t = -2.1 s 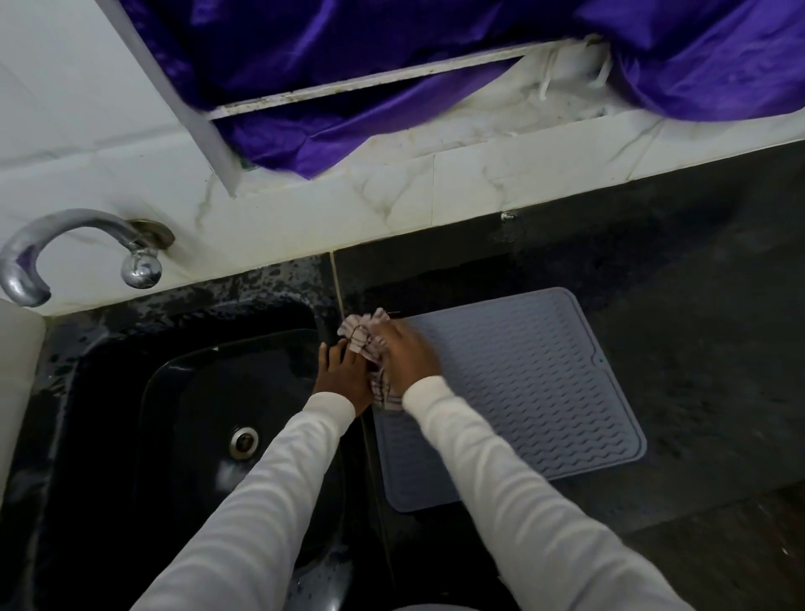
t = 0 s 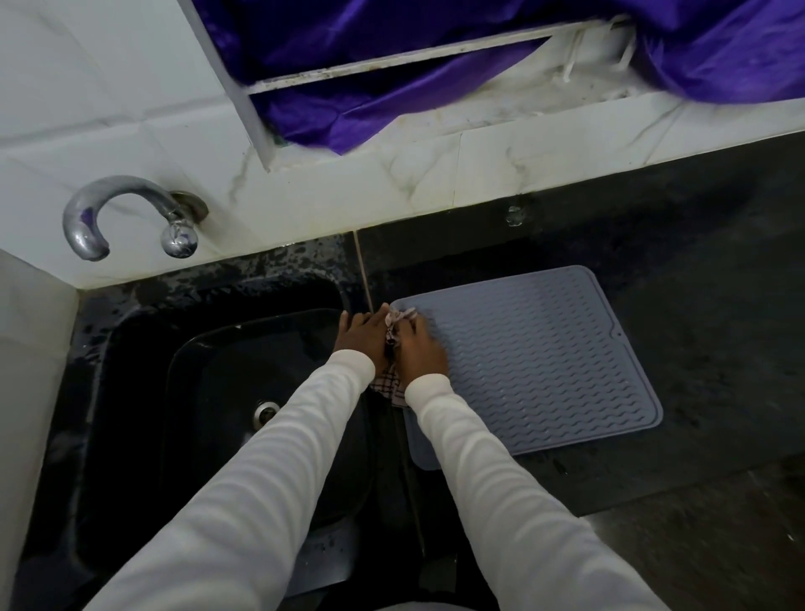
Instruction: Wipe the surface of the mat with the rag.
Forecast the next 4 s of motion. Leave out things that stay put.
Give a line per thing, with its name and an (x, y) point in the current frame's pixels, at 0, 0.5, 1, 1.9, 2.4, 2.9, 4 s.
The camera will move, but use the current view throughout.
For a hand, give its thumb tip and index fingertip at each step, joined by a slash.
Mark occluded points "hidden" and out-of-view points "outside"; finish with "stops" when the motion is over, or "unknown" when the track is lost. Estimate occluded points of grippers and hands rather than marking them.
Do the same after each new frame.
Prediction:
checkered rag: (394, 353) (415, 372) (434, 342) (418, 330) (551, 311) (516, 284) (582, 282)
left hand: (390, 348)/(389, 305) (397, 341)/(393, 309) (402, 346)/(393, 309) stops
right hand: (397, 345)/(404, 320) (424, 350)/(417, 334) (437, 348)/(436, 324) (437, 358)/(429, 323) (552, 322)/(557, 294) (522, 283)/(516, 270) (594, 286)/(594, 269)

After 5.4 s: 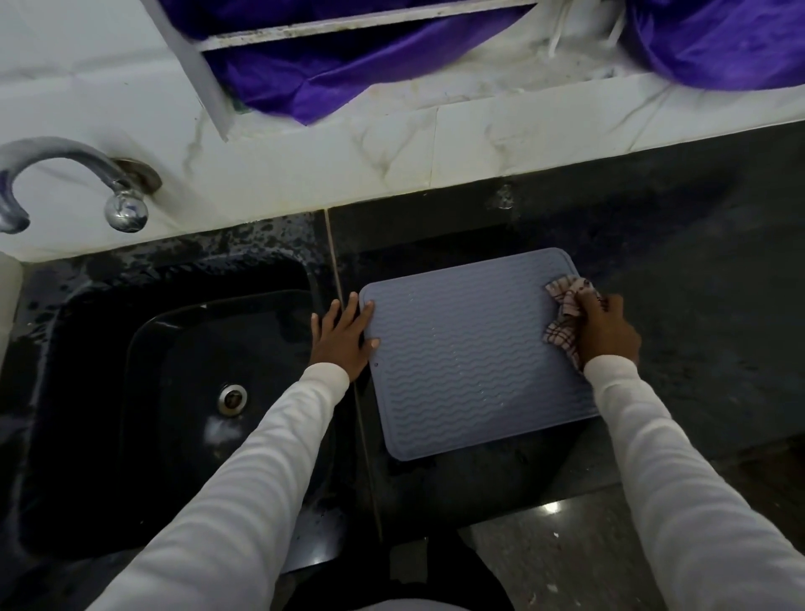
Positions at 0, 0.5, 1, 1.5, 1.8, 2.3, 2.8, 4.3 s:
checkered rag: (566, 315) (398, 368) (492, 343) (585, 321) (464, 320) (394, 313) (552, 273) (492, 284)
left hand: (375, 336)/(370, 300) (377, 363)/(375, 320) (381, 347)/(374, 314) (380, 346)/(374, 312) (378, 346)/(371, 310) stops
right hand: (582, 321)/(584, 302) (402, 372)/(403, 336) (504, 338)/(506, 319) (602, 315)/(603, 294) (472, 310)/(468, 290) (390, 290)/(417, 282) (567, 270)/(560, 254) (493, 267)/(492, 258)

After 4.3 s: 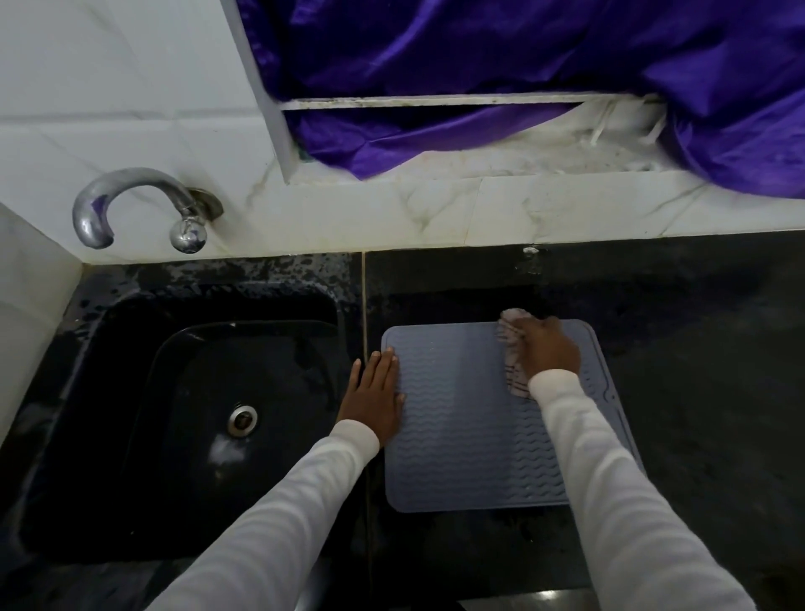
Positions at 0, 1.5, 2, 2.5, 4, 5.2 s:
checkered rag: (514, 348) (408, 391) (536, 388) (563, 384) (550, 381) (596, 415)
right hand: (518, 331)/(517, 322) (417, 394)/(414, 368) (555, 392)/(550, 367) (574, 383)/(575, 365) (554, 402)/(551, 375) (608, 419)/(619, 400)

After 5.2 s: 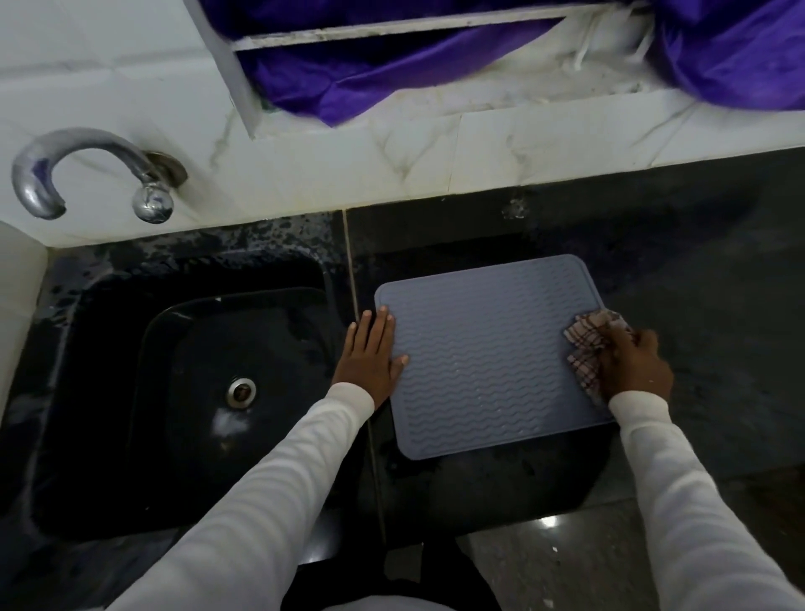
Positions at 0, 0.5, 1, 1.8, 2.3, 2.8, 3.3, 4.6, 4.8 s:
checkered rag: (590, 350) (400, 395) (538, 376) (409, 418) (504, 393) (621, 362) (407, 399) (499, 364) (403, 378)
left hand: (404, 353)/(387, 315) (397, 371)/(385, 327) (396, 361)/(388, 325) (401, 389)/(391, 350) (393, 381)/(392, 346) (396, 380)/(393, 345) (396, 385)/(396, 343) (383, 381)/(384, 340) (395, 371)/(393, 333)
right hand: (602, 352)/(612, 333) (396, 420)/(401, 388) (555, 380)/(550, 356) (419, 412)/(418, 389) (522, 412)/(518, 384) (636, 372)/(646, 349) (424, 394)/(421, 375) (516, 361)/(506, 340) (414, 367)/(411, 349)

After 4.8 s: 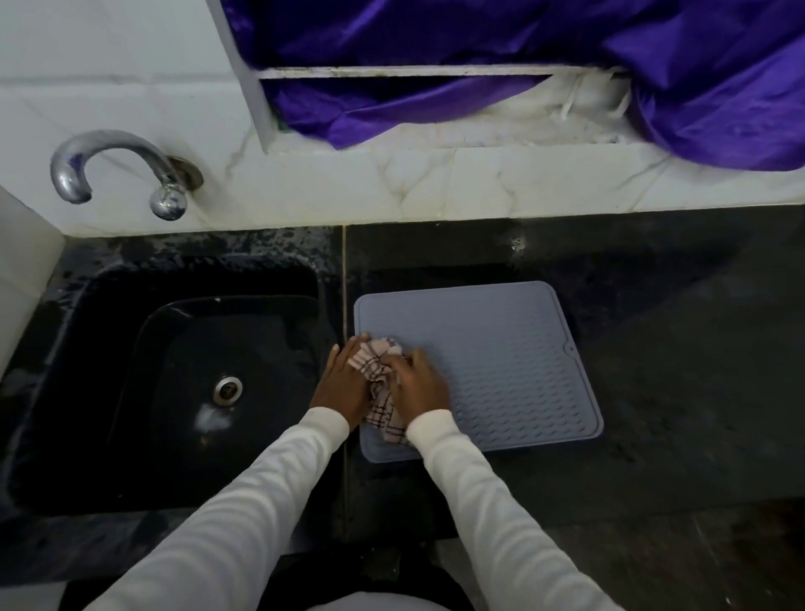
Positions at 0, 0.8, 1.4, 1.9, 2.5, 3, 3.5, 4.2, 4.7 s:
checkered rag: (381, 384) (567, 366) (398, 375) (441, 371) (551, 362) (371, 412) (559, 388) (376, 349) (507, 331)
left hand: (374, 378)/(376, 341) (366, 368)/(366, 337) (367, 363)/(360, 318) (365, 364)/(368, 328) (364, 365)/(368, 333) (376, 389)/(369, 348) (365, 377)/(367, 346) (369, 373)/(365, 329) (372, 362)/(363, 326)
right hand: (393, 374)/(391, 358) (576, 362)/(582, 350) (406, 365)/(403, 350) (453, 369)/(446, 350) (557, 359)/(562, 338) (381, 404)/(386, 389) (566, 386)/(580, 368) (388, 345)/(388, 321) (519, 333)/(521, 310)

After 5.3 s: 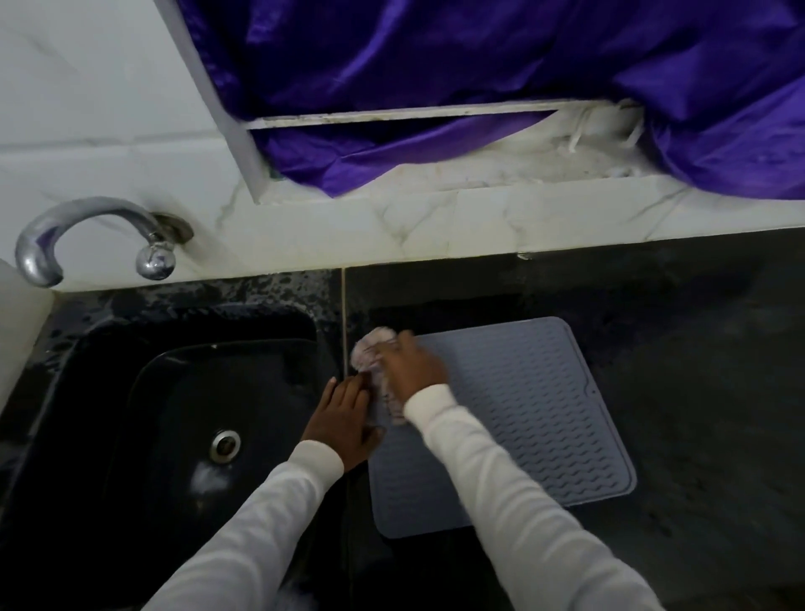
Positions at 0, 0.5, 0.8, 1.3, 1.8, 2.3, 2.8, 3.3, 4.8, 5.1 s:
checkered rag: (376, 368) (464, 354) (547, 350) (561, 369) (581, 430) (581, 417) (580, 414) (555, 354) (615, 567) (609, 510)
left hand: (381, 434)/(366, 400) (385, 424)/(365, 385) (384, 429)/(364, 393) (386, 423)/(380, 369) (390, 418)/(389, 370) (387, 421)/(385, 374) (482, 452)/(501, 391) (485, 453)/(502, 391) (492, 452)/(500, 389) (492, 452)/(499, 391)
right hand: (389, 358)/(387, 350) (466, 336)/(476, 326) (559, 337)/(552, 326) (573, 355)/(577, 349) (596, 414)/(602, 402) (599, 402)/(599, 390) (601, 403)/(600, 393) (569, 333)/(568, 328) (622, 534)/(627, 507) (625, 486)/(624, 469)

